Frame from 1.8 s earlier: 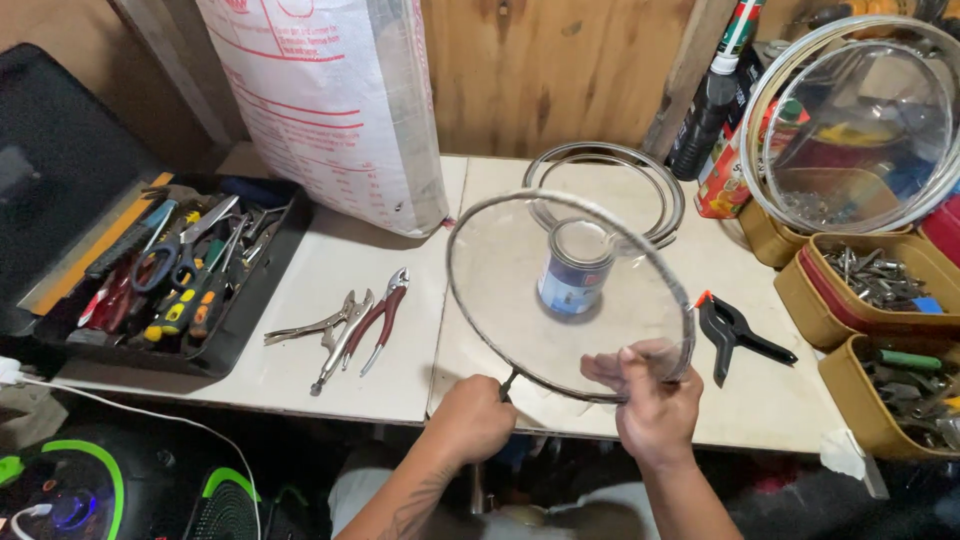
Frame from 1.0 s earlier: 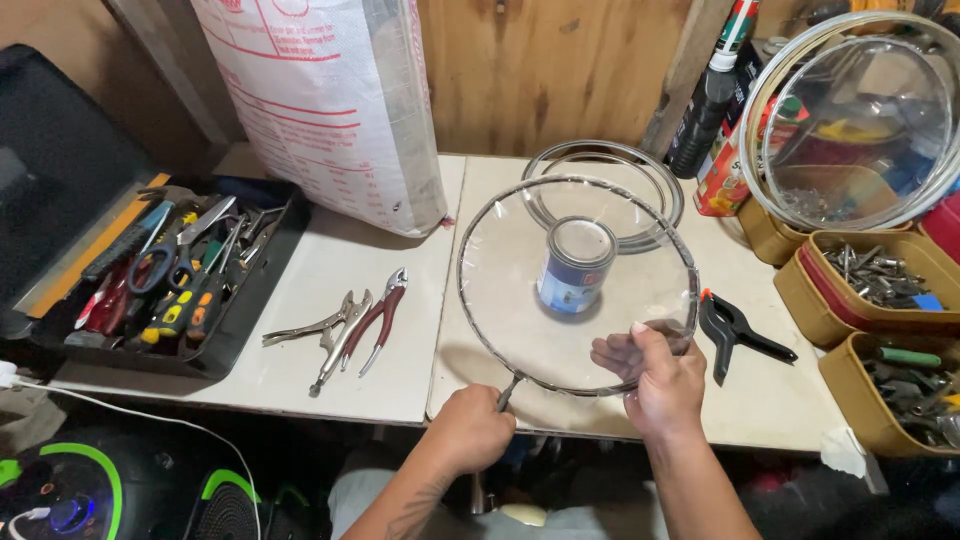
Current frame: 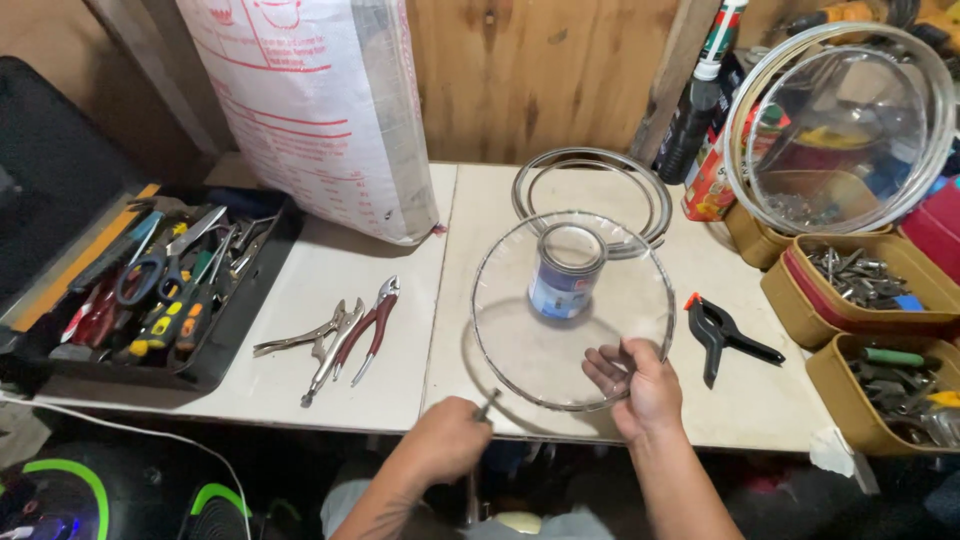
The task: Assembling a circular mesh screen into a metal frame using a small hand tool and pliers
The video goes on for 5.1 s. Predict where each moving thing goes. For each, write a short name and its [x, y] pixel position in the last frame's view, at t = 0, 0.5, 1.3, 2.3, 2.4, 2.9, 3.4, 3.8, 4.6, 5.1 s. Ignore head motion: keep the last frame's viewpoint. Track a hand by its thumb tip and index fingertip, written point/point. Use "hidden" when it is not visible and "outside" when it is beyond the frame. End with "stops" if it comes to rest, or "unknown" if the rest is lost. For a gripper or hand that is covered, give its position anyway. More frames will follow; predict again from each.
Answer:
round metal hoop with clear film: [573, 310] [557, 317] [554, 324] [557, 327] [557, 327] [558, 327] [559, 327] [559, 328] stops
small dark metal hand tool: [483, 411] [450, 350] [450, 356] stops
left hand: [481, 429]/[474, 445] [477, 357]/[476, 359] [479, 370]/[469, 373] [473, 373]/[471, 374] [473, 373]/[471, 374] [473, 373]/[470, 373] [474, 373]/[470, 374] stops
right hand: [625, 341]/[622, 347] [641, 349]/[611, 348] [628, 394]/[629, 364] [626, 397]/[616, 372] [626, 396]/[617, 372] [626, 397]/[617, 373] [625, 398]/[616, 373] [625, 398]/[616, 373] [626, 397]/[617, 372] [652, 384]/[632, 365]

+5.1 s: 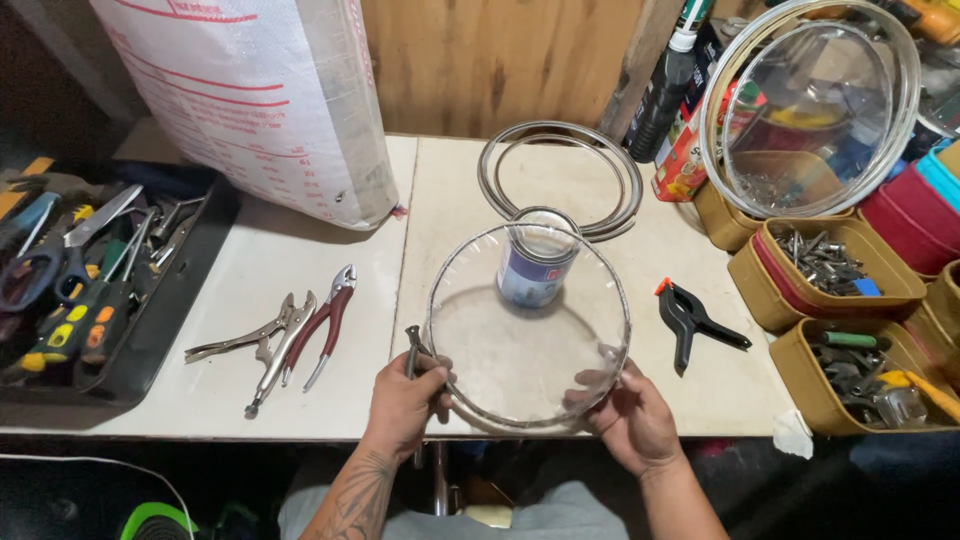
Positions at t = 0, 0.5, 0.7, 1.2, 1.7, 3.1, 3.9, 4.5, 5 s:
round metal hoop with clear film: [528, 326] [533, 333] [535, 335] [530, 330] [528, 328] [539, 343] [540, 350] stops
right hand: [623, 373]/[602, 353] [631, 371]/[635, 326] [633, 376]/[637, 330] [623, 371]/[622, 342] [613, 372]/[607, 354] [643, 383]/[623, 374] [637, 407]/[624, 385] stops

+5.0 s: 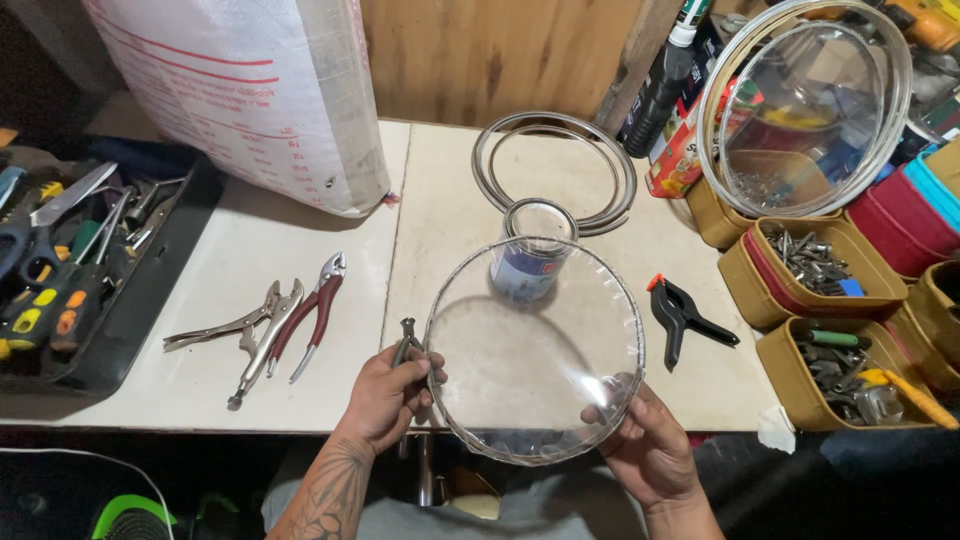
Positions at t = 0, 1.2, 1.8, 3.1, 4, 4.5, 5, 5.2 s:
round metal hoop with clear film: [535, 349] [535, 349] [533, 334] [558, 304] [558, 306] [534, 317] stops
small dark metal hand tool: [405, 347] [404, 346] [404, 353] [464, 439] [459, 441] [417, 396] [424, 387] [429, 391]
left hand: [427, 366]/[421, 362] [426, 367]/[422, 361] [435, 369]/[430, 369] [452, 477]/[460, 472] [453, 478]/[448, 477] [436, 427]/[440, 414] [457, 395]/[457, 389] [463, 397]/[460, 395]
right hand: [637, 405]/[614, 382] [635, 401]/[612, 381] [620, 388]/[615, 356] [619, 380]/[633, 361] [618, 377]/[641, 362] [595, 346]/[610, 335] [605, 385]/[567, 371] [503, 415]/[528, 398]

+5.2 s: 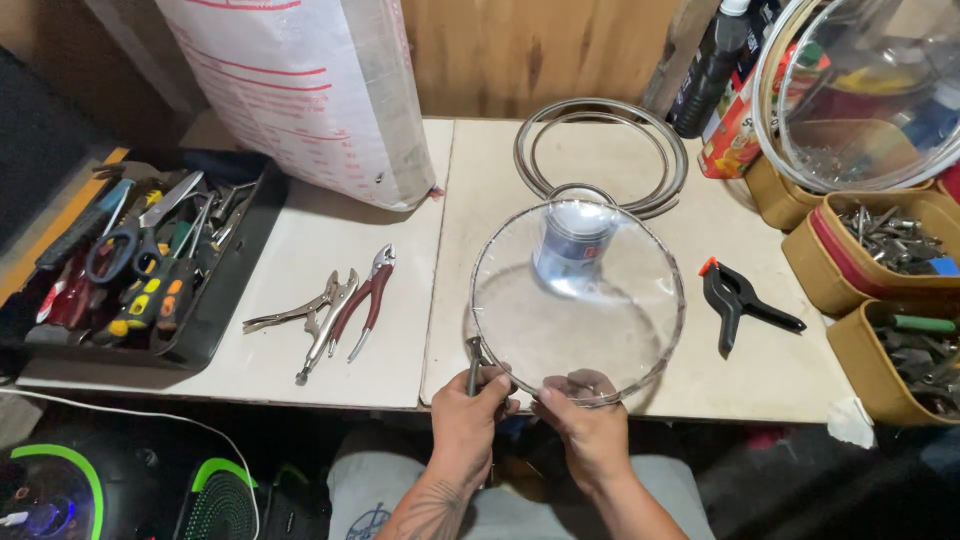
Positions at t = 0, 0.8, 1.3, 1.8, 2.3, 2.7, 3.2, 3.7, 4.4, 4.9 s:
round metal hoop with clear film: [578, 301] [581, 299] [577, 299] [570, 303] [568, 303] [568, 302] [566, 301] [556, 299] [575, 268] [579, 272]
small dark metal hand tool: [474, 369] [510, 424] [520, 410] [509, 436] [507, 436] [506, 437] [510, 437] [527, 410] [500, 399] [500, 409]
left hand: [507, 375]/[504, 373] [506, 451]/[523, 454] [525, 434]/[520, 441] [523, 439]/[520, 441] [523, 441]/[517, 443] [522, 426]/[524, 435] [523, 428]/[516, 442] [525, 437]/[528, 447] [499, 417]/[491, 428] [497, 429]/[490, 436]
right hand: [547, 395]/[573, 379] [542, 375]/[574, 399] [542, 375]/[574, 399] [539, 380]/[571, 406] [539, 379]/[572, 404] [540, 377]/[572, 402] [539, 376]/[573, 404] [539, 379]/[572, 403] [674, 294]/[649, 324] [678, 287]/[652, 322]

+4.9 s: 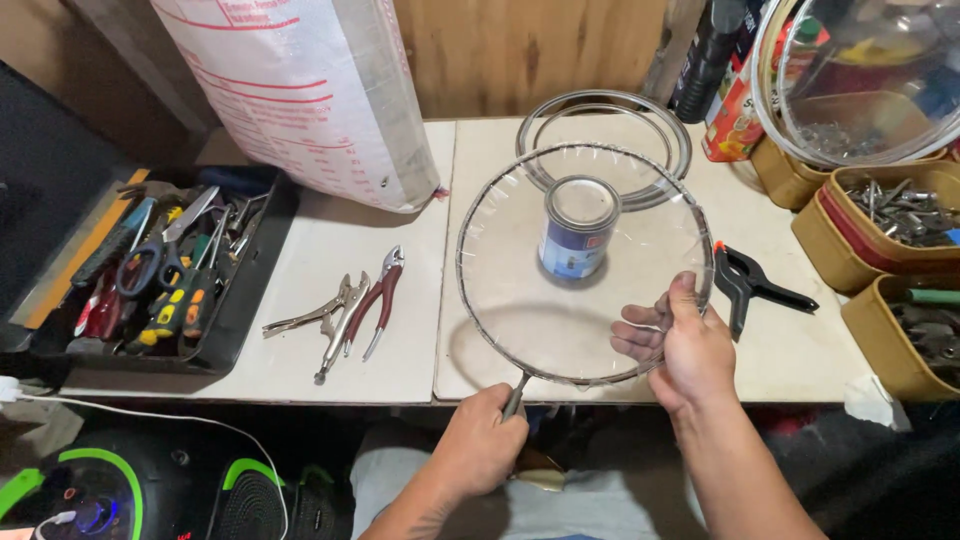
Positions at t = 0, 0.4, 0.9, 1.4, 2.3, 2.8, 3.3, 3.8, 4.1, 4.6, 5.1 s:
small dark metal hand tool: [511, 402] [508, 407] [503, 401] [506, 389] [501, 382] [500, 387] [510, 389] [516, 388] [514, 386] [507, 387] [510, 396]
left hand: [509, 422]/[503, 430] [508, 429]/[513, 428] [504, 423]/[516, 426] [503, 411]/[500, 416] [503, 397]/[496, 410] [495, 405]/[486, 413] [508, 411]/[510, 423] [513, 409]/[505, 421] [513, 404]/[501, 418] [503, 407]/[494, 417] [512, 413]/[504, 429]
right hand: [683, 274]/[659, 310] [680, 276]/[656, 308] [700, 278]/[672, 307] [693, 282]/[670, 311] [671, 306]/[665, 322] [687, 269]/[661, 300] [693, 277]/[668, 304] [682, 284]/[661, 308] [672, 293]/[658, 314] [664, 307]/[650, 324] [678, 291]/[656, 317]

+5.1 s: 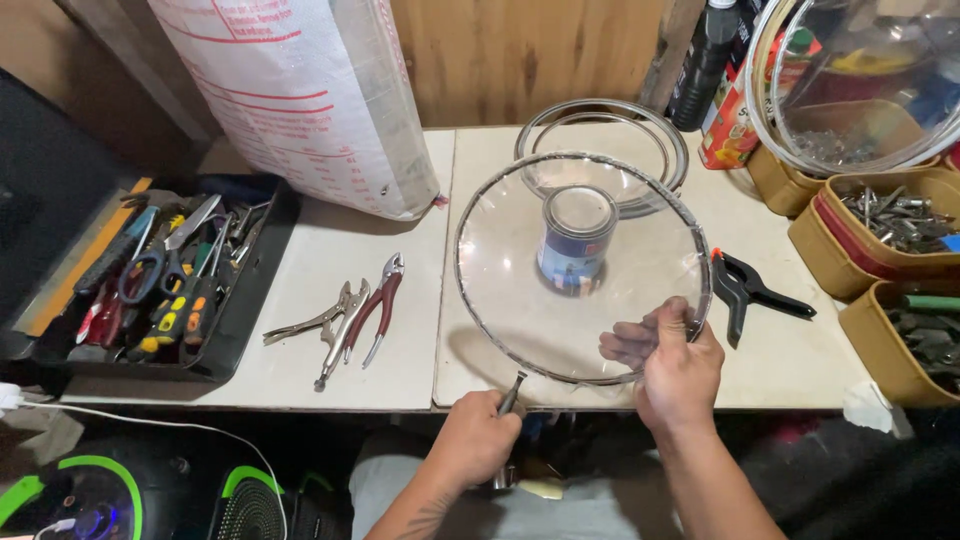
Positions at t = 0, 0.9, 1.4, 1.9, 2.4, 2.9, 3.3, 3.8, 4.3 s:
small dark metal hand tool: [509, 401] [509, 393] [518, 396] [515, 394] [505, 392] [497, 384] [495, 388] [502, 388] [493, 381]
left hand: [510, 418]/[502, 434] [506, 413]/[501, 423] [517, 416]/[512, 429] [510, 415]/[506, 424] [502, 416]/[503, 422] [493, 402]/[489, 413] [491, 405]/[481, 414] [497, 408]/[494, 418] [490, 397]/[488, 409]
right hand: [675, 296]/[654, 321] [684, 298]/[652, 330] [680, 304]/[653, 327] [686, 297]/[653, 323] [697, 294]/[667, 322] [671, 308]/[661, 325] [688, 287]/[660, 314] [683, 286]/[658, 312] [689, 293]/[666, 321]

